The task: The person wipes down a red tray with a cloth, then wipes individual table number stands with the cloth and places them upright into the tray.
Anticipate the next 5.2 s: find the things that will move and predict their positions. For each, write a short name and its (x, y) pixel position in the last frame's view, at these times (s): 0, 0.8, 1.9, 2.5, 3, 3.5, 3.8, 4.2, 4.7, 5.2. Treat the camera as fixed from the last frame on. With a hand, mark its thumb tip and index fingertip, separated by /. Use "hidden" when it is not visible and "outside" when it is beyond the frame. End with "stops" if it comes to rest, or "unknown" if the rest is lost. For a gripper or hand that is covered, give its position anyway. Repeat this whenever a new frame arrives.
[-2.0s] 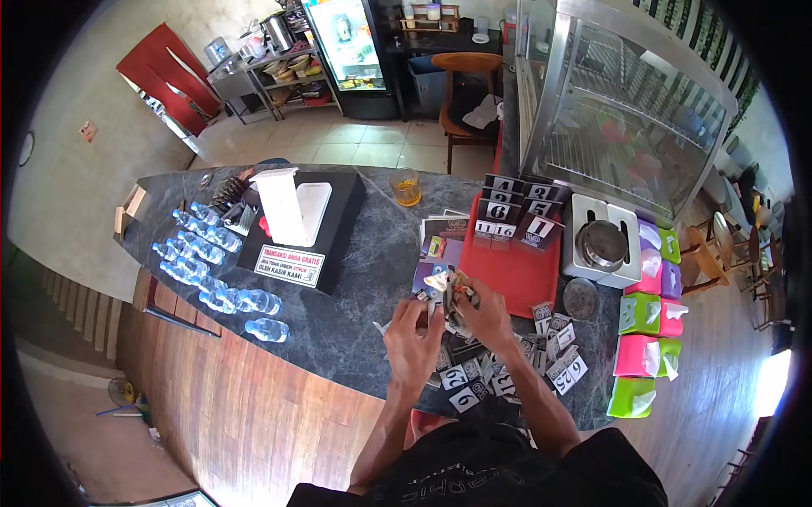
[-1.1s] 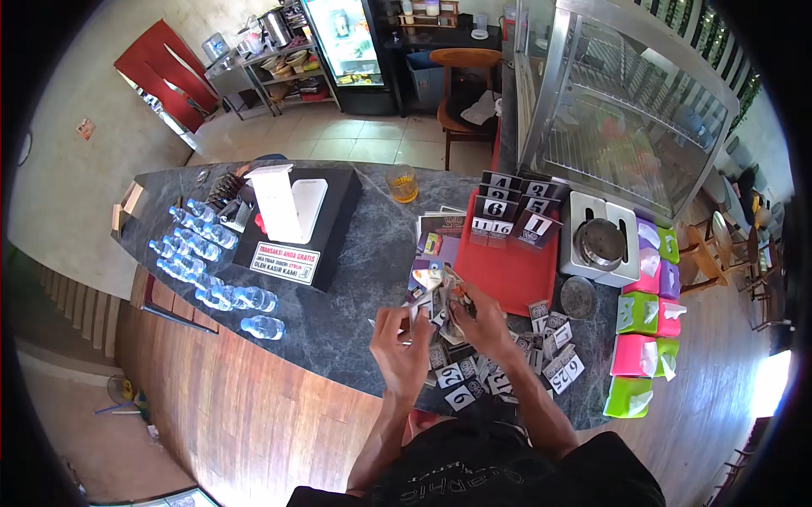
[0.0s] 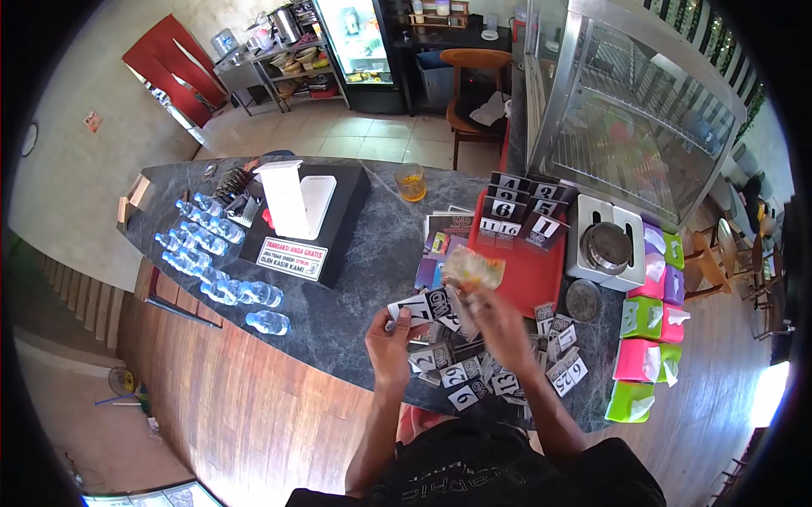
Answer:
patterned cleaning cloth: (471, 276) (453, 316) (561, 322) (549, 314) (511, 301) (411, 295) (361, 307) (360, 273) (373, 269) (418, 269)
table number stand 27: (420, 309) (447, 305) (513, 268) (486, 241) stops
table number stand 7: hidden (394, 321) (394, 321) (394, 321) (393, 310) (381, 304) hidden hidden hidden (385, 272)
left hand: (403, 310)/(408, 308) (438, 335)/(427, 308) (502, 274)/(499, 267) (469, 258)/(464, 253) (389, 318)/(384, 312) (403, 338)/(377, 303) (354, 340)/(347, 310) (352, 320)/(343, 295) (344, 303)/(370, 286) (387, 305)/(396, 304)
right hand: (475, 305)/(473, 289) (450, 316)/(451, 309) (574, 320)/(563, 321) (559, 313)/(549, 317) (527, 298)/(515, 300) (405, 295)/(398, 296) (356, 315)/(358, 306) (361, 295)/(359, 294) (384, 280)/(376, 281) (420, 292)/(408, 268)

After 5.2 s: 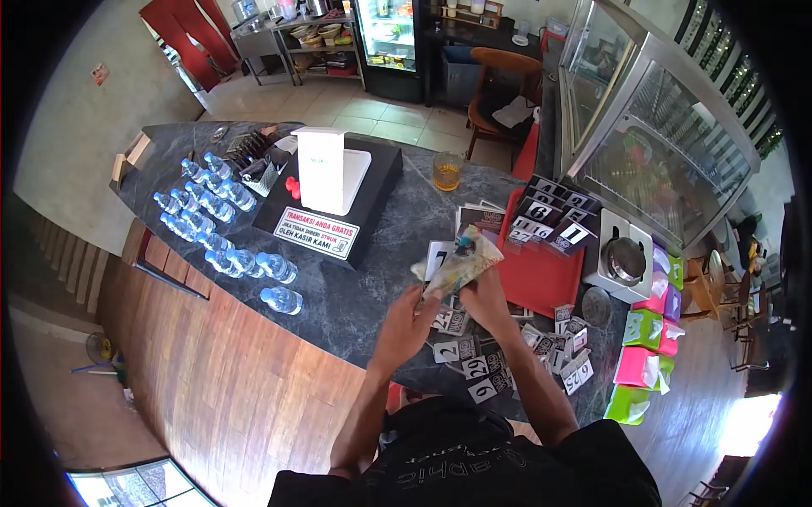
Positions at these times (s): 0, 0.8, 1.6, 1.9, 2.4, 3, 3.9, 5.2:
patterned cleaning cloth: (462, 264) (464, 277) (484, 279) (426, 293) (451, 329) (496, 335) (542, 340) (532, 337)
table number stand 7: (439, 264) (398, 270) (418, 283) (433, 270) (444, 291) (477, 299) (542, 267) (551, 260)
table number stand 8: (482, 316) (482, 316) (482, 316) hidden hidden hidden hidden (502, 297)
left hand: (433, 296)/(437, 296) (385, 282)/(404, 276) (412, 299)/(424, 292) (421, 293)/(436, 283) (437, 299)/(449, 301) (485, 335)/(499, 330) (532, 269)/(538, 260) (504, 303)/(506, 283)
right hand: (461, 286)/(452, 262) (491, 295)/(485, 279) (483, 281)/(485, 252) (450, 311)/(425, 277) (473, 335)/(447, 319) (500, 333)/(481, 304) (551, 346)/(552, 326) (542, 341)/(543, 324)

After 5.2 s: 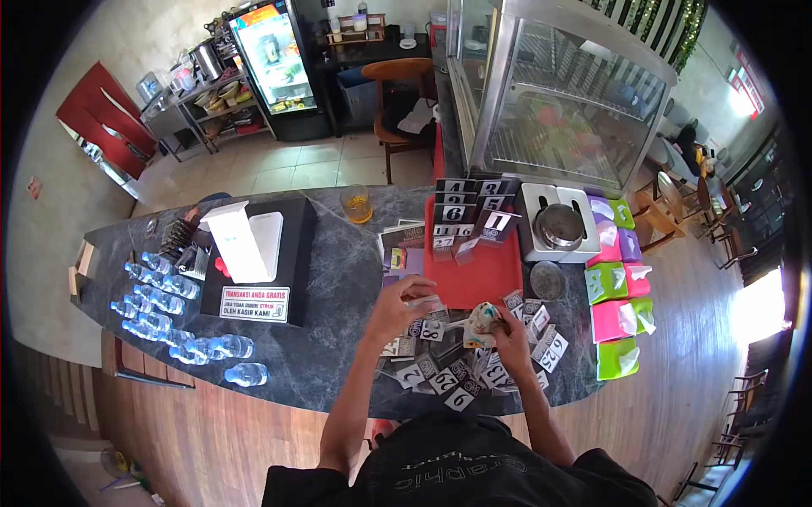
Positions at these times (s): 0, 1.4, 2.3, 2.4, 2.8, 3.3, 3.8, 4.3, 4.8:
patterned cleaning cloth: (482, 324) (408, 324) (418, 312) (408, 321) (427, 327) (448, 329) (426, 337) (424, 342) (398, 342)
table number stand 8: (425, 304) (403, 296) (406, 295) (406, 297) (414, 303) (395, 317) (393, 322) (396, 348) (386, 322)
left hand: (435, 305)/(432, 285) (389, 277)/(409, 271) (407, 299)/(401, 285) (402, 295)/(394, 283) (407, 298)/(402, 290) (381, 299)/(391, 298) (385, 313)/(399, 295) (373, 322)/(404, 326) (388, 316)/(383, 299)
right hand: (493, 325)/(489, 308) (434, 343)/(407, 321) (448, 330)/(426, 304) (437, 339)/(415, 317) (448, 340)/(424, 319) (477, 334)/(449, 322) (461, 340)/(434, 329) (451, 345)/(427, 335) (424, 349)/(401, 334)

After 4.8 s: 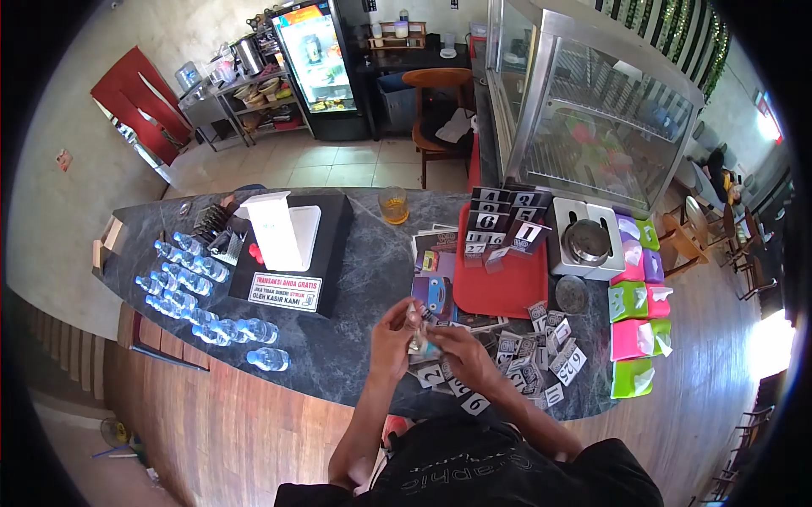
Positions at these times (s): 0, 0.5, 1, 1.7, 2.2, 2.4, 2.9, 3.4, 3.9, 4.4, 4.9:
patterned cleaning cloth: (424, 342) (434, 335) (445, 341) (503, 356) (515, 352) (503, 351) (509, 360) (487, 354) (483, 312) (462, 315) (492, 326)
table number stand 8: (415, 322) (422, 319) (432, 323) (505, 279) (480, 271) stops
table number stand 28: (458, 336) (458, 336) (458, 336) (458, 336) (458, 336) (458, 336) (458, 336) (462, 331) (459, 321) (442, 311) (423, 313)
left hand: (417, 316)/(413, 300) (434, 322)/(417, 297) (440, 323)/(429, 301) (518, 291)/(516, 267) (471, 275)/(487, 266) (479, 275)/(482, 260) (462, 314)/(459, 310) (449, 338)/(458, 321) (468, 336)/(470, 310) (449, 335)/(444, 308) (432, 338)/(427, 311)
right hand: (448, 351)/(427, 334) (456, 341)/(439, 322) (466, 358)/(446, 345) (515, 362)/(500, 351) (531, 366)/(511, 349) (522, 357)/(501, 341) (527, 368)/(510, 351) (506, 357)/(485, 343) (499, 324)/(488, 292) (485, 319)/(462, 294) (503, 320)/(484, 318)

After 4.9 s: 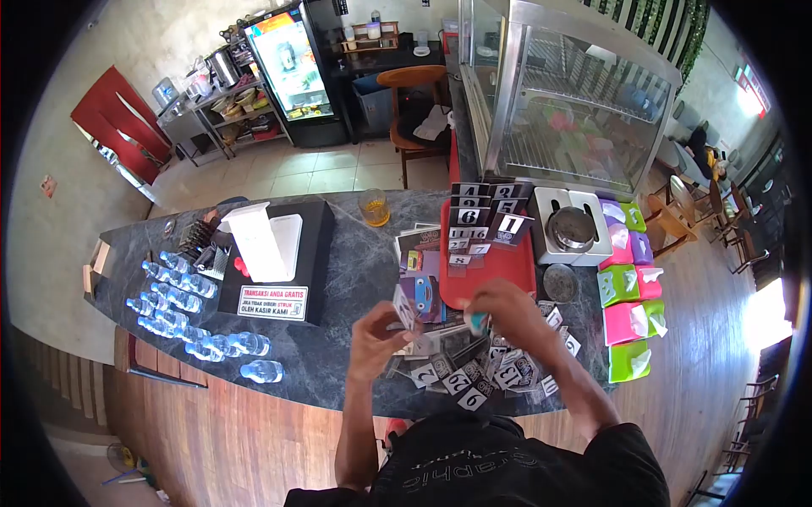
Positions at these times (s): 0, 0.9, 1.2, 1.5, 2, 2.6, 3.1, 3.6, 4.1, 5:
patterned cleaning cloth: (477, 319) (471, 343) (444, 327) (447, 326) (427, 320) (431, 318) (449, 336) (518, 334) (542, 338) (486, 337)
table number stand 28: (405, 312) (398, 307) (400, 307) (415, 318) (411, 322) (416, 318) (428, 322) (472, 291) (492, 270) (477, 257)
left hand: (417, 337)/(410, 309) (411, 320)/(401, 304) (407, 312)/(402, 305) (395, 313)/(406, 314) (420, 328)/(415, 299) (428, 326)/(416, 295) (432, 331)/(424, 305) (477, 299)/(467, 278) (498, 273)/(493, 250) (417, 337)/(411, 332)
right hand: (488, 313)/(468, 312) (487, 341)/(467, 330) (456, 337)/(444, 317) (454, 336)/(443, 319) (451, 331)/(435, 308) (460, 333)/(434, 306) (472, 349)/(453, 337) (523, 347)/(518, 333) (549, 340)/(543, 332) (497, 348)/(491, 328)

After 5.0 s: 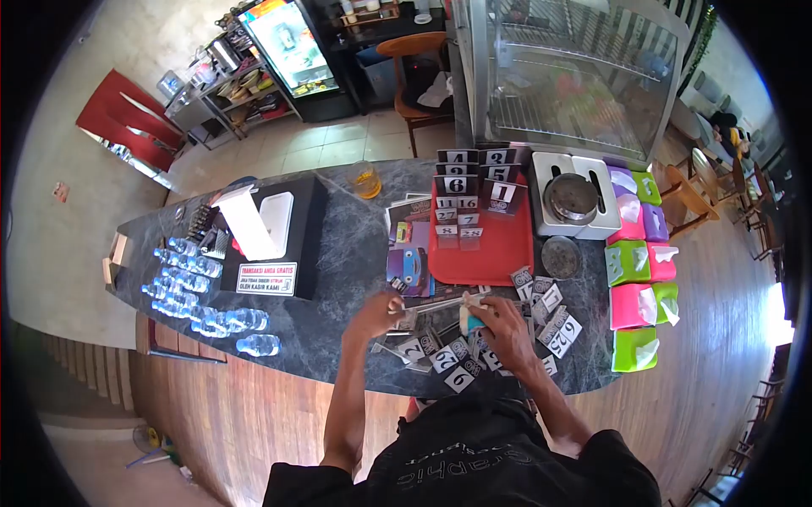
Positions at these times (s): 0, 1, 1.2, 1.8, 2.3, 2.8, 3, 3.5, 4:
patterned cleaning cloth: (472, 316) (415, 292) (393, 306) (406, 336) (406, 327) (393, 333) (413, 332) (419, 309) (378, 318)
table number stand 24: (401, 318) (387, 298) (365, 304) (369, 314) (363, 312) (348, 311) (372, 317) (353, 315) (352, 329)
left hand: (404, 312)/(400, 306) (398, 318)/(401, 309) (388, 317)/(389, 305) (390, 322)/(375, 285) (388, 317)/(368, 284) (369, 317)/(355, 288) (396, 325)/(377, 296) (371, 304)/(366, 301) (370, 321)/(373, 308)
right hand: (484, 328)/(477, 307) (432, 308)/(418, 287) (416, 322)/(400, 298) (431, 335)/(401, 333) (440, 323)/(407, 315) (428, 330)/(395, 321) (443, 330)/(411, 328) (429, 308)/(417, 298) (397, 321)/(377, 299)

